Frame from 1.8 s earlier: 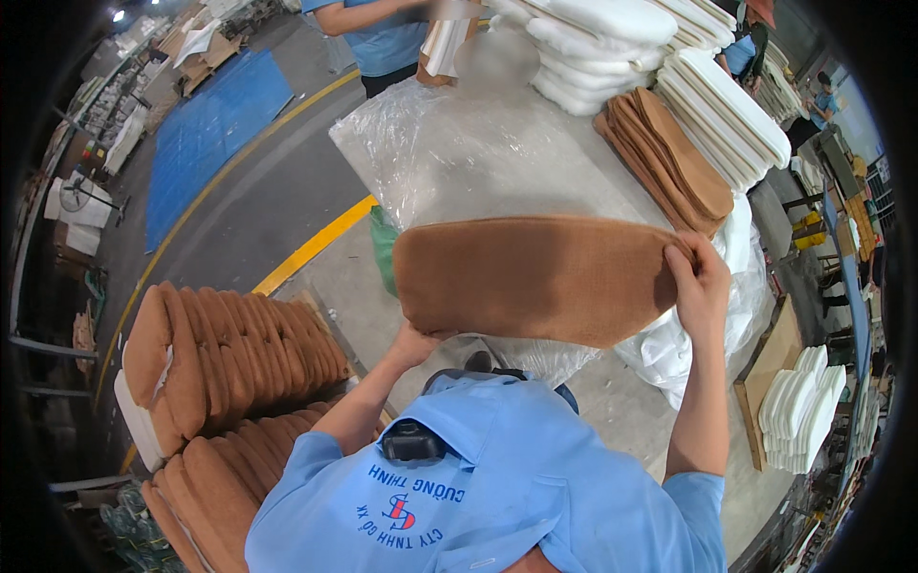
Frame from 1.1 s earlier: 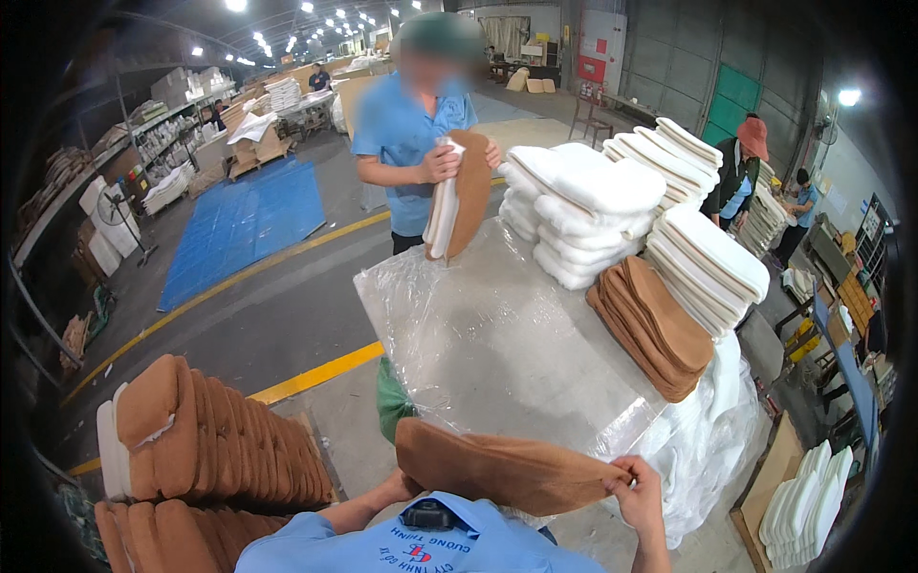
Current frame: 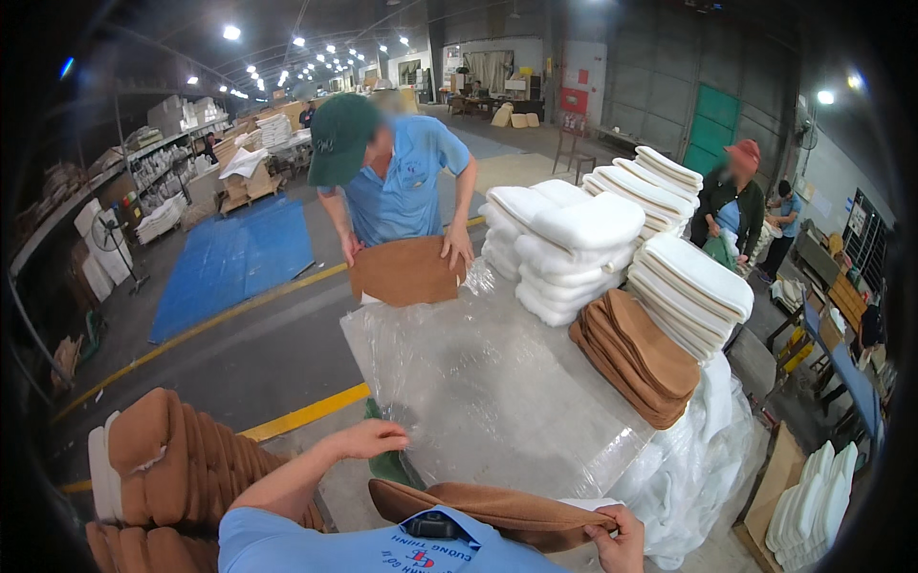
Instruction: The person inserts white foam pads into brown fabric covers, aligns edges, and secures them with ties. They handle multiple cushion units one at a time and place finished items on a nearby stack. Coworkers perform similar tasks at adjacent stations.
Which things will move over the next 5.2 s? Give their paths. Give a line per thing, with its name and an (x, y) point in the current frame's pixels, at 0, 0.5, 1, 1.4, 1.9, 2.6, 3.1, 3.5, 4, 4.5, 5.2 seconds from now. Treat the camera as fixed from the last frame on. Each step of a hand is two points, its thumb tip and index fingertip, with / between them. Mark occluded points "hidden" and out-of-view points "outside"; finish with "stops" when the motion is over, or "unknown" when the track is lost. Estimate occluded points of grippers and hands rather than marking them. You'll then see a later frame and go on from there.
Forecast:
brown cushion cover with white foam pad: (495, 513) (500, 516) (524, 520) (523, 537) (487, 569) (516, 555) (517, 539) (517, 531) (511, 523) (517, 520) (540, 518)
left hand: (408, 453)/(412, 447) (455, 493)/(465, 498) (625, 502)/(630, 499) (621, 515)/(625, 512) outside (560, 511)/(566, 508) (547, 491)/(546, 496) (564, 519)/(575, 514) (576, 556)/(568, 543) (572, 542)/(563, 539) (577, 538)/(573, 527)
right hand: (591, 528)/(595, 516) (589, 524)/(592, 515) (583, 539)/(588, 534) (595, 546)/(588, 542) (540, 538)/(518, 540) (561, 534)/(563, 527) (561, 546)/(554, 546) (562, 549)/(557, 550) (579, 547)/(576, 550) (557, 552)/(554, 549) (567, 540)/(565, 539)

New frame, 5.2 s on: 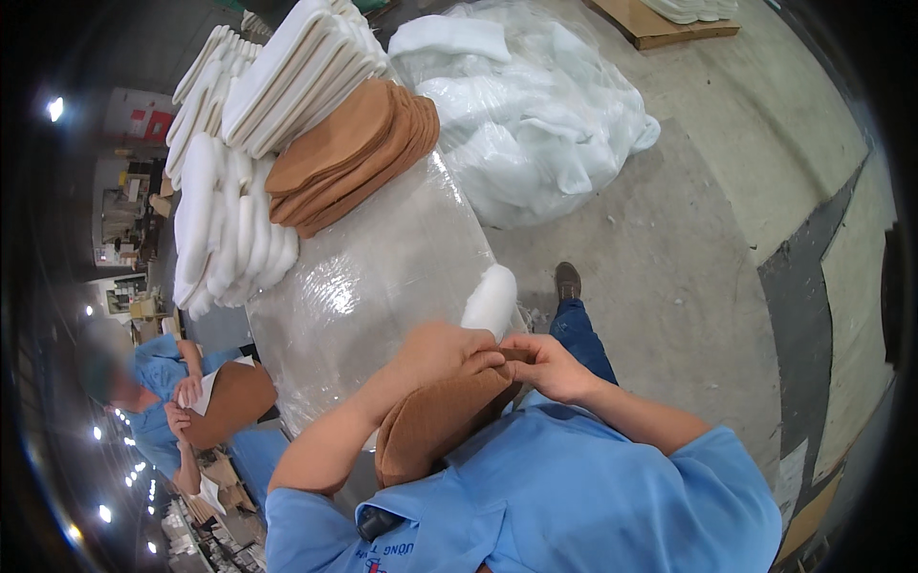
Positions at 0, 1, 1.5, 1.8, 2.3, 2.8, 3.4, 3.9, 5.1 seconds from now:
brown cushion cover with white foam pad: (445, 411) (447, 358) (452, 342) (472, 359) (487, 372) (524, 382) (519, 369) (507, 345) (384, 358)
left hand: (496, 364)/(483, 357) (501, 300)/(499, 306) (493, 285)/(502, 299) (511, 293)/(518, 301) (529, 282)/(527, 301) (538, 278)/(535, 297) (490, 312)/(495, 311) (476, 345)/(474, 346) (436, 430)/(437, 416)
right hand: (498, 368)/(498, 366) (507, 295)/(506, 303) (504, 286)/(500, 298) (518, 300)/(519, 314) (542, 269)/(524, 287) (545, 288)/(532, 307) (517, 269)/(510, 286) (500, 271)/(504, 274) (409, 350)/(387, 327)

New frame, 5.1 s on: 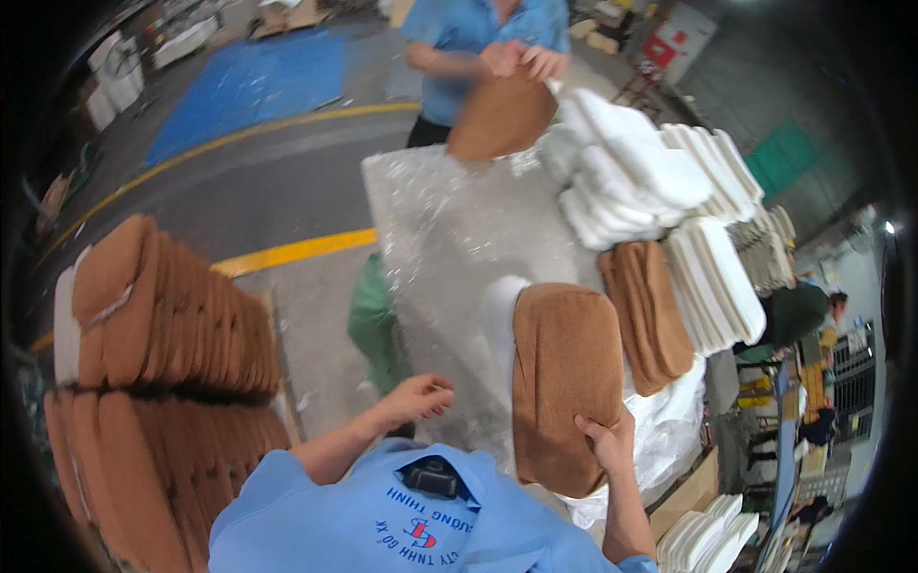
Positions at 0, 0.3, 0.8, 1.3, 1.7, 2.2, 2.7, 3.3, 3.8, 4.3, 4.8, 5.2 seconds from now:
brown cushion cover with white foam pad: (562, 384) (601, 371) (497, 434) (485, 431) (488, 437) (495, 441) (515, 460) (515, 460) (511, 470) (521, 465) (552, 459) (550, 462)
left hand: (449, 391)/(451, 384) (561, 348)/(557, 321) (489, 406)/(489, 396) (527, 414)/(510, 417) (528, 422)/(513, 425) (540, 424)/(533, 427) (554, 431)/(546, 432) (559, 430)/(548, 431) (566, 445)/(553, 446) (568, 448)/(563, 445) (565, 459)/(567, 453) (567, 465)/(571, 458)
right hand: (580, 420)/(591, 398) (588, 408)/(606, 390) (486, 473)/(484, 453) (540, 459)/(545, 448) (545, 460)/(548, 446) (548, 463)/(545, 448) (565, 461)/(557, 447) (543, 460)/(535, 449) (535, 464)/(529, 454) (550, 474)/(541, 470) (580, 474)/(576, 475) (581, 469)/(573, 464)

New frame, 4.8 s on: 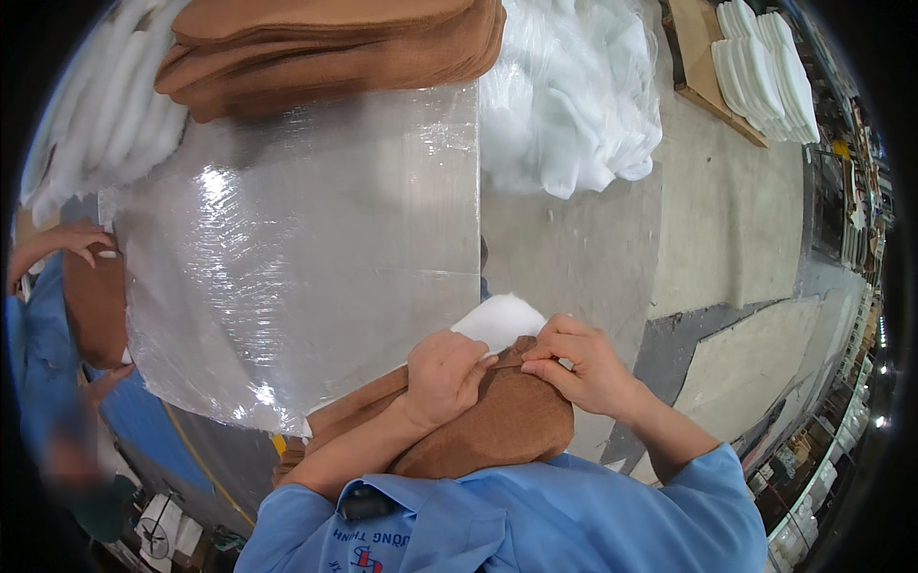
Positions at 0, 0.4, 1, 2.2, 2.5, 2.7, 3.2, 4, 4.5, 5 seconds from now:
brown cushion cover with white foam pad: (466, 418) (467, 426) (454, 459) (453, 497) (455, 508) (451, 510) (447, 510) (459, 502) (470, 495) (465, 488)
left hand: (493, 358)/(484, 354) (501, 371)/(492, 367) (506, 415)/(500, 411) (508, 477)/(507, 475) (507, 473)/(501, 473) (505, 481)/(498, 480) (495, 488)/(490, 487) (499, 462)/(490, 459) (505, 454)/(497, 451) (506, 451)/(498, 445)
right hand: (530, 365)/(531, 360) (530, 338)/(512, 343) (535, 379)/(512, 390) (552, 452)/(532, 448) (552, 472)/(531, 472) (551, 480)/(535, 478) (543, 484)/(527, 475) (551, 449)/(543, 441) (554, 429)/(539, 430) (553, 421)/(544, 422)

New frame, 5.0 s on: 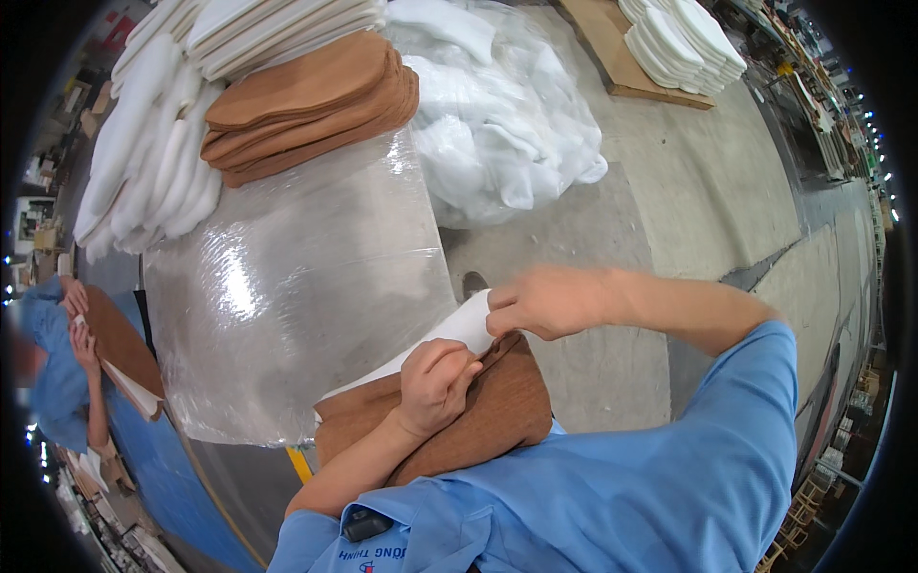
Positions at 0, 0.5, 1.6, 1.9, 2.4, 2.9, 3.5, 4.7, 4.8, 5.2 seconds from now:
brown cushion cover with white foam pad: (452, 415) (448, 418) (401, 420) (398, 419) (400, 418) (400, 419) (404, 412) (451, 392) (454, 390) (472, 390)
left hand: (482, 366)/(472, 360) (477, 362)/(469, 358) (487, 423)/(478, 413) (486, 416)/(479, 406) (488, 412)/(479, 406) (487, 404)/(478, 395) (487, 393)/(479, 386) (462, 329)/(462, 333) (465, 324)/(465, 324) (479, 318)/(467, 324)
right hand: (519, 329)/(509, 329) (513, 345)/(505, 339) (510, 370)/(516, 362) (500, 379)/(507, 371) (506, 367)/(510, 360) (511, 356)/(516, 360) (506, 350)/(508, 348) (479, 317)/(483, 321) (481, 313)/(486, 319) (496, 311)/(497, 321)

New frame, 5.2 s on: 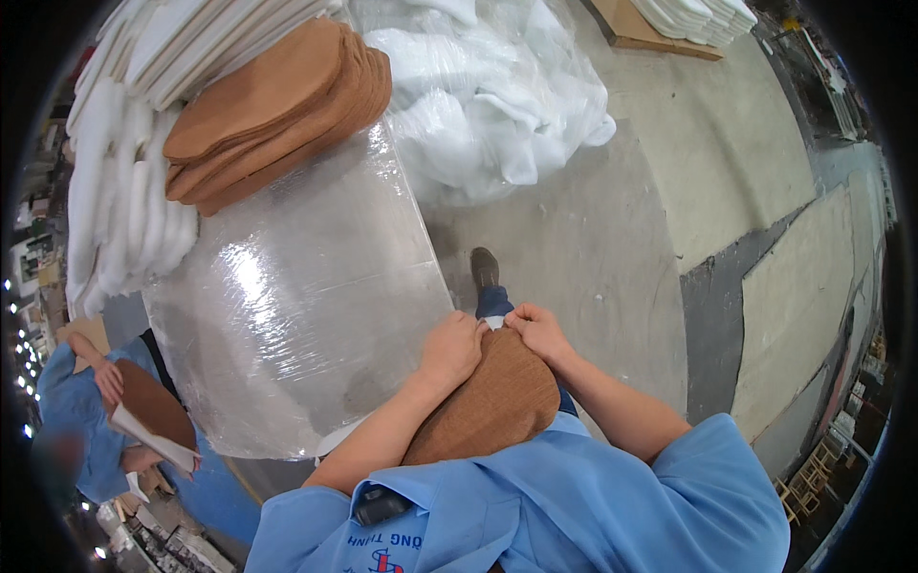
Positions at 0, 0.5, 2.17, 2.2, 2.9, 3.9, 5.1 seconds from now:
brown cushion cover with white foam pad: (482, 401) (477, 406) (484, 392) (485, 394) (490, 397) (462, 374) (424, 391)
left hand: (484, 326)/(473, 332) (501, 315)/(489, 324) (508, 313)/(497, 320) (508, 311)/(497, 321) (517, 310)/(504, 326) (487, 299)/(488, 290) (329, 433)/(325, 410)
right hand: (503, 315)/(504, 324) (515, 304)/(514, 314) (513, 311)/(515, 316) (515, 310)/(518, 317) (514, 319)/(509, 328) (506, 304)/(489, 314) (490, 298)/(494, 306)

